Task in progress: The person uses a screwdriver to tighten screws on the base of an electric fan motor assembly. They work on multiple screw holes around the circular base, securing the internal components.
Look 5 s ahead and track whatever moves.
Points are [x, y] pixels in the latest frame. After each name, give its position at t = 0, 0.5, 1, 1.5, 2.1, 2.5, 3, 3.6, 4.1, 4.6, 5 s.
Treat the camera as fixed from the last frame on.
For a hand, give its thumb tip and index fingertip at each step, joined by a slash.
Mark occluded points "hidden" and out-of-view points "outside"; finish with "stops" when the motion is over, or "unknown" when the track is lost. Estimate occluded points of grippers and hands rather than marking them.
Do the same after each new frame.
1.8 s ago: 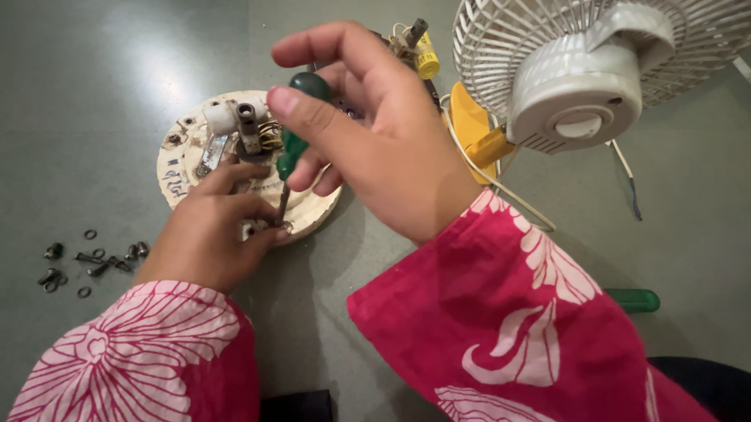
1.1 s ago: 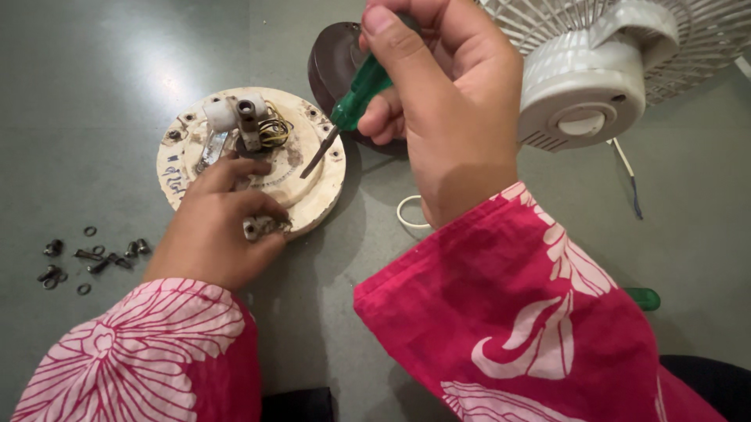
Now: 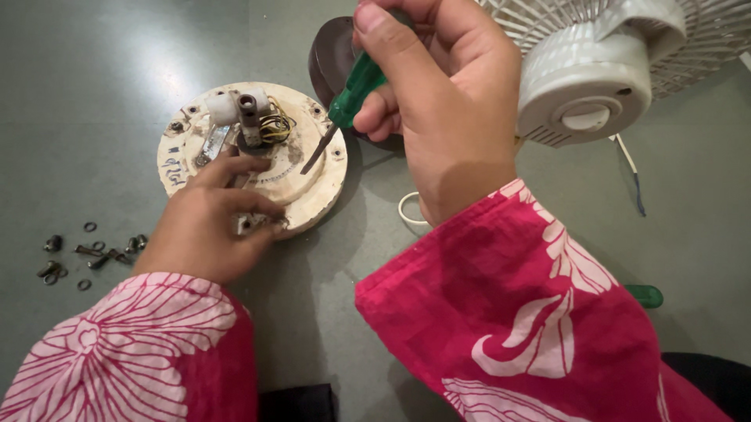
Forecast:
round cream fan motor assembly: [252, 159] [252, 159] [246, 156] [246, 158] [247, 156] [249, 155] [249, 155] [247, 153] [242, 152] [234, 148] [225, 146]
left hand: [275, 232]/[281, 212] [284, 224]/[277, 209] [287, 218]/[271, 194] [232, 176]/[214, 173] [218, 212]/[200, 215] [194, 194]/[182, 183] [172, 188]/[162, 171] [188, 193]/[178, 180] [188, 204]/[185, 192] [238, 211]/[230, 196] [279, 210]/[274, 193]
right hand: [373, 13]/[371, 14] [375, 10]/[372, 15] [377, 7]/[374, 20] [376, 5]/[373, 18] [376, 12]/[373, 13] [374, 13]/[369, 11] [374, 14]/[371, 18] [376, 15]/[376, 25] [381, 10]/[377, 26] [385, 4]/[377, 20] [391, 5]/[381, 28]

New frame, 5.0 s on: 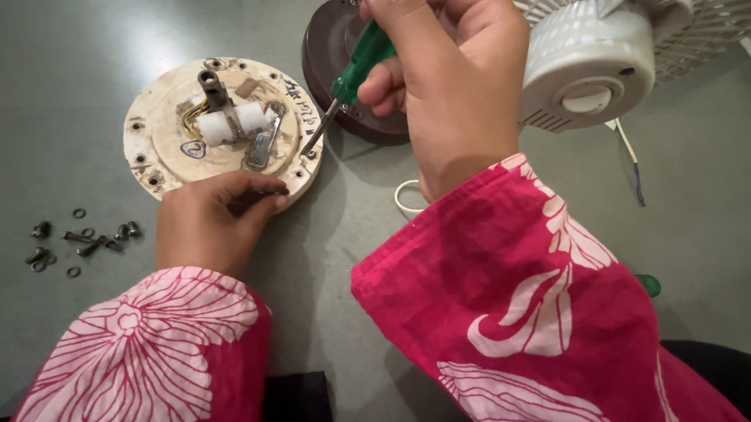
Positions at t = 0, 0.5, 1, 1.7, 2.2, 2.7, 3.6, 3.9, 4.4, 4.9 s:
green-handled screwdriver: [354, 76] [360, 81] [357, 80] [359, 80] [356, 82] [354, 82] [346, 83] [347, 84] [339, 85] [359, 84]
round cream fan motor assembly: [223, 137] [227, 142] [231, 146] [238, 142] [237, 143] [236, 142] [228, 140] [237, 140] stops
left hand: [280, 201]/[274, 185] [234, 208]/[233, 189] [205, 209]/[202, 191] [214, 202]/[211, 193] [217, 194]/[203, 187] [222, 203]/[209, 195] [264, 198]/[252, 192] [248, 204]/[234, 198] [254, 199]/[243, 196] [256, 198]/[248, 190]
right hand: outside/[380, 7] outside/[383, 14] outside/[383, 11] outside/[382, 10] outside/[381, 15] outside/[377, 13] outside/[367, 12] [375, 0]/[369, 20] outside/[359, 17] outside/[397, 16]

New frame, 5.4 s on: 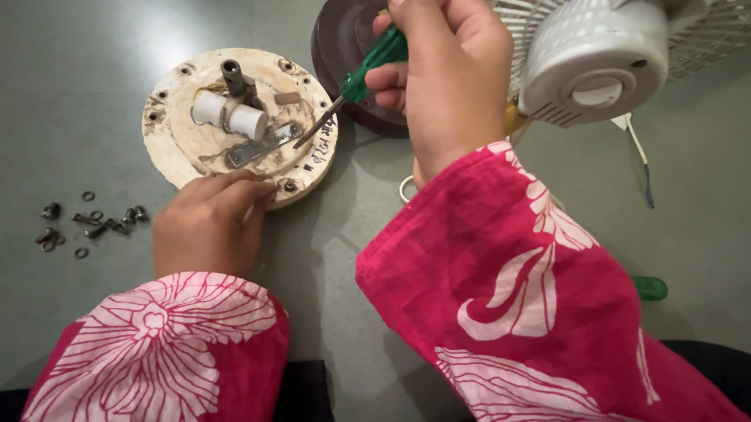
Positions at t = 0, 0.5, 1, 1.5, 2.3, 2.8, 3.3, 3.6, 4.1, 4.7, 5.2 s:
green-handled screwdriver: [360, 79] [362, 78] [360, 75] [352, 78] [362, 77] [384, 34] [314, 123] [321, 145] [334, 141] [336, 138] [340, 136]
left hand: [266, 197]/[265, 189] [275, 194]/[271, 192] [282, 196]/[287, 187] [292, 194]/[292, 186] [283, 188]/[278, 177] [283, 184]/[270, 174] [285, 168]/[276, 159] [289, 169]/[278, 157] [290, 166]/[286, 152] [294, 171]/[288, 155] [293, 165]/[286, 151]
right hand: outside/[395, 13] outside/[394, 11] outside/[391, 8] outside/[389, 10] outside [375, 22]/[386, 5] [298, 138]/[289, 104] [295, 154]/[295, 133] [298, 158]/[296, 142] [294, 150]/[299, 136] [297, 147]/[301, 140]

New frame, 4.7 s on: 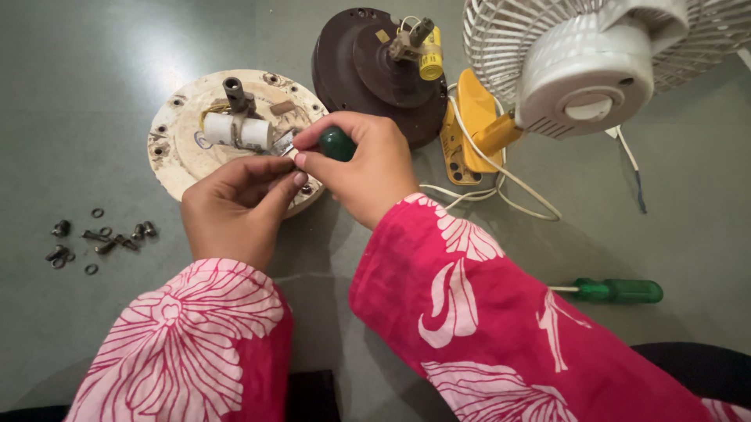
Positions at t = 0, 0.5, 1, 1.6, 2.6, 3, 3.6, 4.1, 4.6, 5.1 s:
green-handled screwdriver: [337, 145] [340, 143] [354, 182] [323, 160] [290, 180] [290, 178] [286, 182] [288, 183] [300, 179] [303, 179]
round cream fan motor assembly: [239, 145] [239, 145] [239, 145] [239, 145] [221, 140] [221, 142] stops
left hand: [296, 178]/[290, 163] [295, 172]/[289, 159] [300, 172]/[272, 144] [263, 197]/[232, 185] [252, 188]/[229, 152] [264, 189]/[236, 149] [263, 190]/[244, 151] [264, 190]/[247, 152] stops
right hand: [297, 157]/[301, 144] [299, 154]/[304, 148] [297, 157]/[306, 150] [293, 182]/[303, 169] [272, 191]/[274, 177] [278, 190]/[281, 174] [274, 192]/[277, 171] [278, 197]/[276, 176] [274, 199]/[282, 182] [289, 192]/[278, 181]

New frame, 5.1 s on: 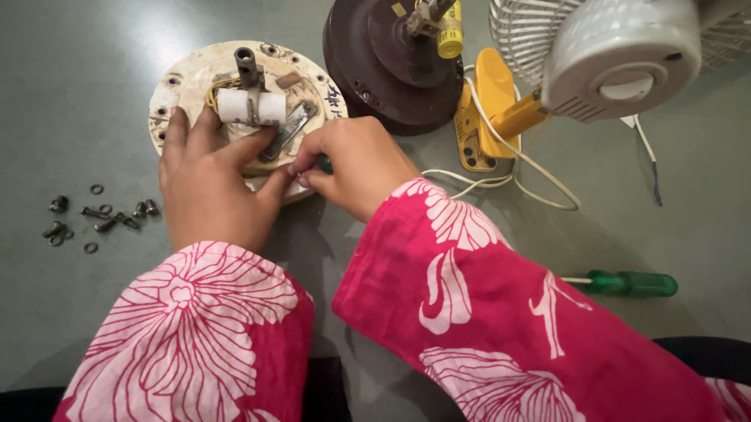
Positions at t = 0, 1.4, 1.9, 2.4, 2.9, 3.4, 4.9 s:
green-handled screwdriver: [324, 164] [385, 80] [367, 68] [365, 87] [412, 95] [407, 91] [385, 99]
small dark screw: hidden hidden [303, 168] [304, 167] [311, 164] [316, 165] [320, 169]
left hand: [285, 175]/[269, 132] [312, 185]/[301, 157] [315, 186]/[301, 167] [311, 189]/[298, 170] [309, 186]/[303, 171] [314, 181]/[309, 168] [321, 181]/[310, 163]
right hand: [309, 177]/[298, 165] [390, 15]/outside [380, 10]/outside [367, 49]/outside [439, 51]/[461, 6] [432, 48]/[454, 2] [392, 66]/[406, 3]

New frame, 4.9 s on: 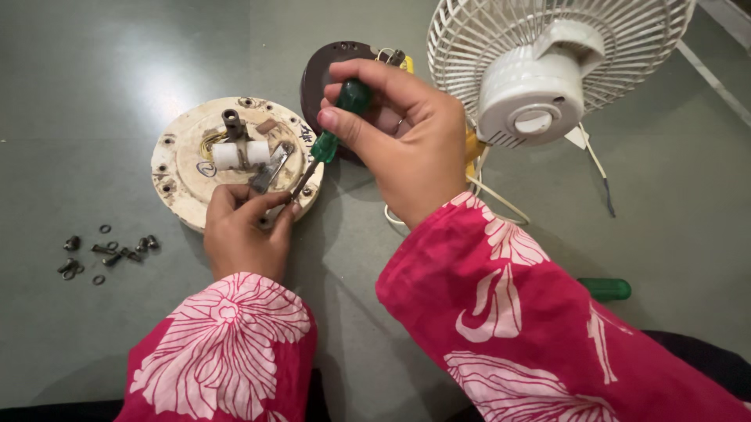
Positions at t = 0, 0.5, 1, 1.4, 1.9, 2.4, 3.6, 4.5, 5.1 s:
green-handled screwdriver: [327, 142] [316, 145] [315, 148] [316, 145] [307, 149] [312, 147] [305, 147] [302, 152] [308, 150]
right hand: [329, 117]/[336, 72] [317, 121]/[324, 67] [309, 124]/[316, 67] [311, 122]/[319, 64] [297, 135]/[302, 80] [302, 133]/[324, 86] [279, 145]/[309, 100] [301, 144]/[271, 78] [302, 133]/[277, 78]

